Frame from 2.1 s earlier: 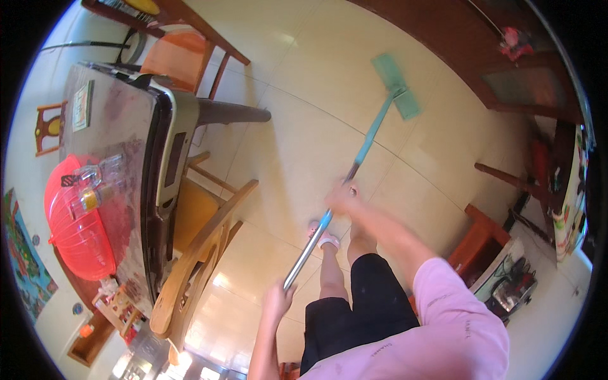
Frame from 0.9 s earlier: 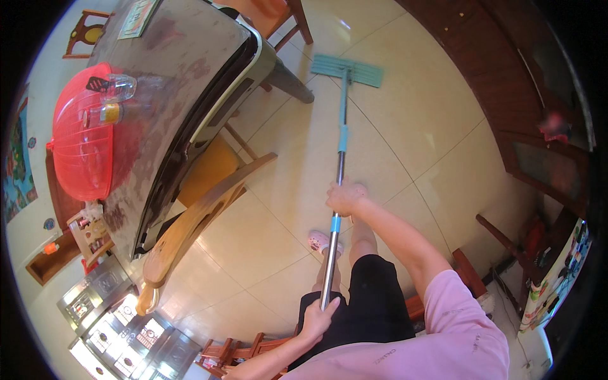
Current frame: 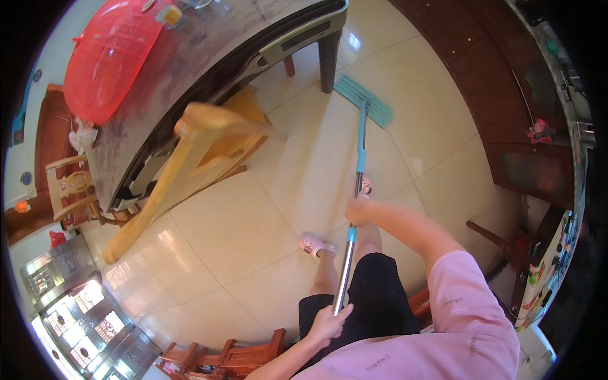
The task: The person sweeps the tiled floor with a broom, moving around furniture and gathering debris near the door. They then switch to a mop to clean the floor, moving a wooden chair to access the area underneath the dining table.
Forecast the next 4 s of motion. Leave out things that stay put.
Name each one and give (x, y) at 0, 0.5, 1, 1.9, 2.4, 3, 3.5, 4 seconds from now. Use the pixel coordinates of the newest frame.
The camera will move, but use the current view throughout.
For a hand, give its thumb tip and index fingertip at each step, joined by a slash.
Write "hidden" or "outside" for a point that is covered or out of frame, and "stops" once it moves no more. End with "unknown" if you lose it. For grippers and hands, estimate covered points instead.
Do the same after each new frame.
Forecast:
teal flat mop with metal handle: (360, 171) (280, 295) (294, 273) (315, 237) (208, 320) (226, 303) (386, 242) (338, 265)
left hand: (352, 307)/(341, 316) outside outside (273, 315)/(266, 312) outside (187, 378)/(182, 374) (340, 314)/(331, 311) (270, 319)/(265, 315)
right hand: (360, 222)/(358, 218) (284, 344)/(281, 340) (282, 316)/(282, 312) (316, 246)/(313, 245) (211, 348)/(210, 344) (214, 330)/(214, 326) (377, 254)/(376, 248) (312, 278)/(314, 275)

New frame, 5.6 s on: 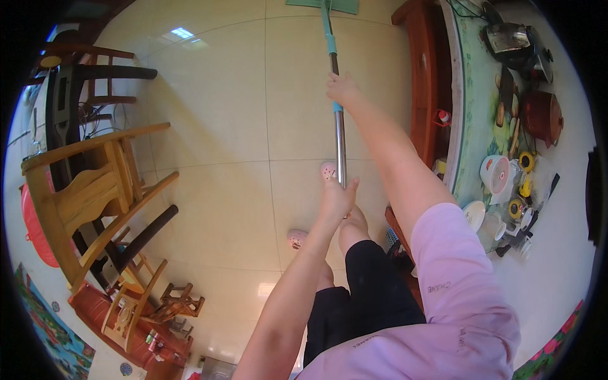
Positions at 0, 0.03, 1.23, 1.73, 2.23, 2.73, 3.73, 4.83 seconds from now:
teal flat mop with metal handle: (333, 59) (333, 62) (296, 264) (392, 147) (357, 218) (275, 315) (353, 262) (317, 317)
left hand: (350, 185)/(341, 199) (352, 186)/(342, 200) (298, 371)/outside (382, 266)/(369, 278) (316, 320)/(306, 319) outside (298, 340)/(285, 340) (264, 379)/(253, 377)
right hand: (333, 105)/(331, 99) (335, 106)/(333, 100) (289, 317)/(289, 313) (373, 183)/(369, 177) (330, 251)/(328, 244) (265, 349)/(261, 345) (317, 284)/(317, 278) (280, 346)/(283, 345)

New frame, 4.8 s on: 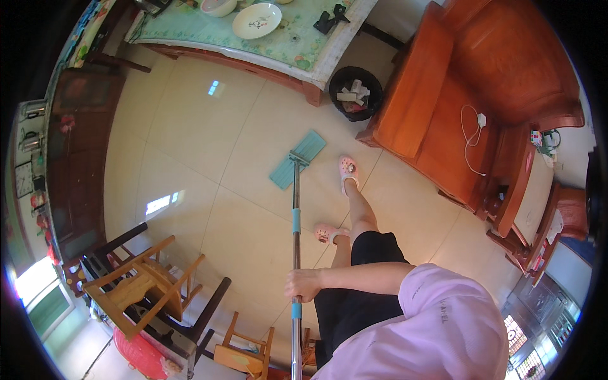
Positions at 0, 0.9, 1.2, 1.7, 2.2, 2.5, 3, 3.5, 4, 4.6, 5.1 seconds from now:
teal flat mop with metal handle: (296, 231) (339, 152) (346, 129) (330, 203) (309, 278) (329, 233) (361, 160) (313, 251) (322, 338) (267, 279) (335, 329)
small black trash bin: (355, 93) (366, 70) (373, 53) stops
left hand: (304, 355)/(298, 359) (337, 310)/(334, 327) (342, 293)/(348, 311) (297, 352)/(315, 360) outside (326, 378)/outside (369, 294)/(363, 301) (317, 364)/(311, 364) outside (322, 337)/(321, 339) outside
right hand: (298, 299)/(298, 294) (338, 230)/(338, 226) (343, 191)/(343, 187) (316, 250)/(314, 244) (308, 322)/(308, 318) (324, 282)/(326, 280) (350, 187)/(356, 186) (314, 271)/(311, 270) (339, 354)/(338, 354) (288, 269)/(286, 267) (359, 341)/(359, 338)

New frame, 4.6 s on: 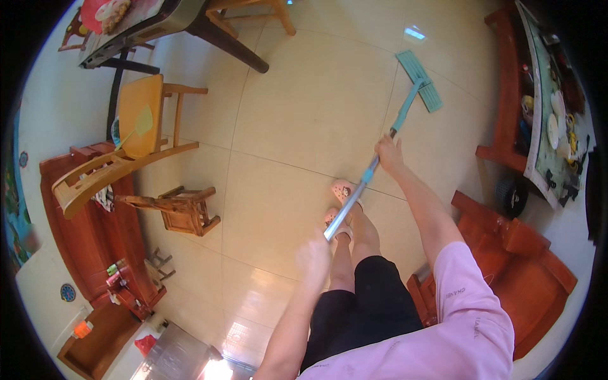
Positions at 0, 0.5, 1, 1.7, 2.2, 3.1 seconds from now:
teal flat mop with metal handle: (392, 133) (293, 241) (288, 236) (257, 199) (259, 320) (342, 183)
left hand: (327, 241)/(318, 240) (273, 369)/(263, 374) (288, 374)/(279, 376) (268, 309)/(262, 312) outside (324, 296)/(316, 296)
right hand: (381, 153)/(380, 150) (289, 280)/(292, 277) (293, 278)/(295, 277) (277, 241)/(277, 238) (262, 361)/(262, 360) (345, 223)/(343, 220)

